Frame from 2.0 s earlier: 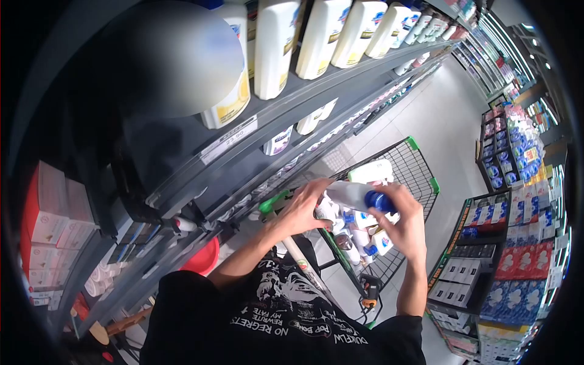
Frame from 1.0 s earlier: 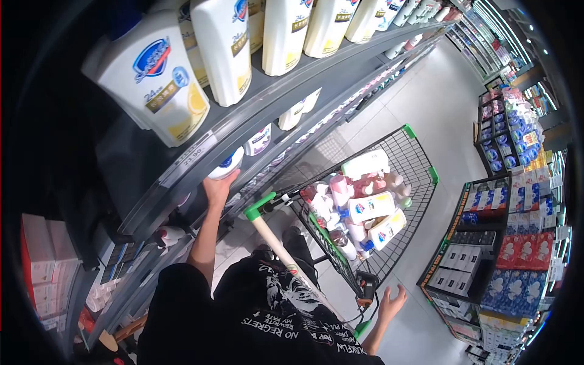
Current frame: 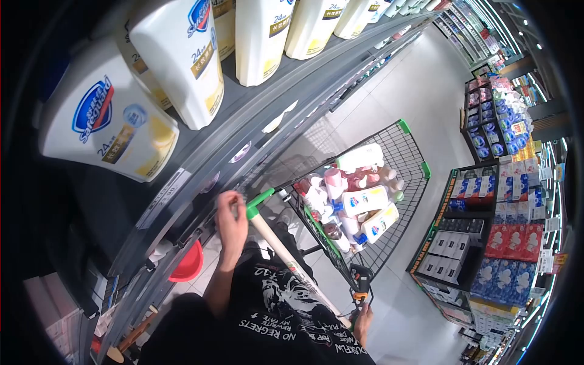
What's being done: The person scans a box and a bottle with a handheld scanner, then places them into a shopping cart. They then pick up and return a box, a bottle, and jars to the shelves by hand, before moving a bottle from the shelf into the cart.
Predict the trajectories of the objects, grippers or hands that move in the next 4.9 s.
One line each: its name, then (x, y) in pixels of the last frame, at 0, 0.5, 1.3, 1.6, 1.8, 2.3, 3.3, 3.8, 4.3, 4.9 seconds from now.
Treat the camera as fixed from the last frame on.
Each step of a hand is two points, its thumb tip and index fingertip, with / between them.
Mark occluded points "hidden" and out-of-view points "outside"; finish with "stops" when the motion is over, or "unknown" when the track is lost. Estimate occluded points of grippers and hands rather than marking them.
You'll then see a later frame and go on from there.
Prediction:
shopping cart with green trim: (358, 203) (366, 189) (389, 177) (398, 171) (397, 161) (391, 143) (394, 128) (393, 126) (388, 130) (388, 130)
white Safeguard bottle with yellow label: (379, 224) (379, 224) (379, 224) (379, 224) (379, 224) (379, 224) (404, 146) (413, 138) (426, 123) (339, 107)
left hand: (249, 201)/(236, 196) (277, 187)/(272, 186) (294, 189)/(289, 182) (313, 179)/(313, 168) (373, 173)/(376, 163) (371, 171)/(369, 173) (385, 150)/(383, 152) (385, 149)/(385, 150) (399, 138)/(397, 118) (353, 98)/(354, 86)
right hand: (367, 303)/(359, 306) (374, 293)/(364, 298) (398, 263)/(390, 269) (411, 248)/(403, 255) (416, 236)/(408, 244) (439, 189)/(439, 193) (401, 150)/(399, 154) (419, 142)/(417, 148) (442, 115)/(443, 120) (409, 120)/(409, 108)

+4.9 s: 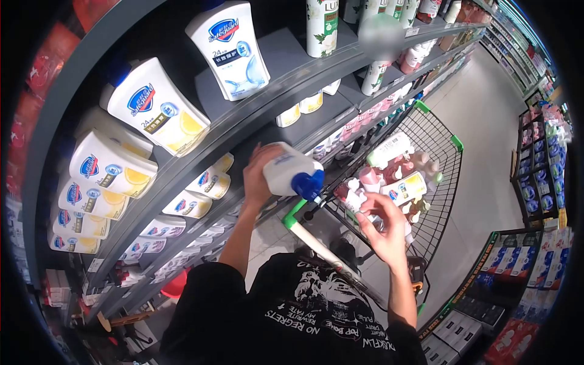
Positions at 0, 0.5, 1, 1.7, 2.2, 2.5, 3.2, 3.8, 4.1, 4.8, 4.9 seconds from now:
white Safeguard bottle with yellow label: (290, 171) (237, 150) (235, 161) (224, 165) (215, 190) stops
white Safeguard bottle with yellow label: (403, 190) (403, 190) (403, 190) (403, 190) (406, 184) (406, 185) (363, 172) (244, 163) stops
left hand: (285, 169)/(281, 153) (252, 163)/(237, 151) (238, 163)/(225, 150) (230, 166)/(219, 160) (252, 176)/(247, 170) (309, 185)/(307, 178) (356, 177)/(377, 152) (254, 171)/(239, 158) (256, 171)/(236, 159) (252, 165)/(226, 157) (253, 170)/(230, 158)
right hand: (359, 218)/(365, 197) (372, 239)/(373, 228) (370, 233)/(372, 223) (401, 202)/(403, 204) (390, 189)/(392, 195) (390, 190)/(395, 197) (389, 194)/(390, 166) (353, 186)/(353, 168) (372, 214)/(375, 202) (367, 221)/(370, 210) (366, 221)/(368, 211)

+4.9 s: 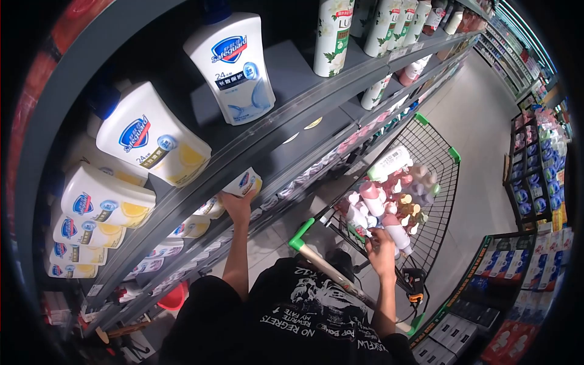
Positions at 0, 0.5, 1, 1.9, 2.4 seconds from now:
shopping cart with green trim: (390, 200) (390, 200) (390, 200) (410, 186) (419, 176)
white LUX pump bottle: (390, 164) (390, 164) (390, 164) (407, 150) (414, 145)
left hand: (254, 191)/(230, 178) (251, 204)/(236, 200) (361, 229)/(365, 220) (377, 228)/(368, 228) (387, 220)/(378, 220)
right hand: (369, 242)/(372, 232) (368, 245)/(370, 234) (373, 247)/(374, 235) (385, 170)/(382, 161) (395, 163)/(394, 160)

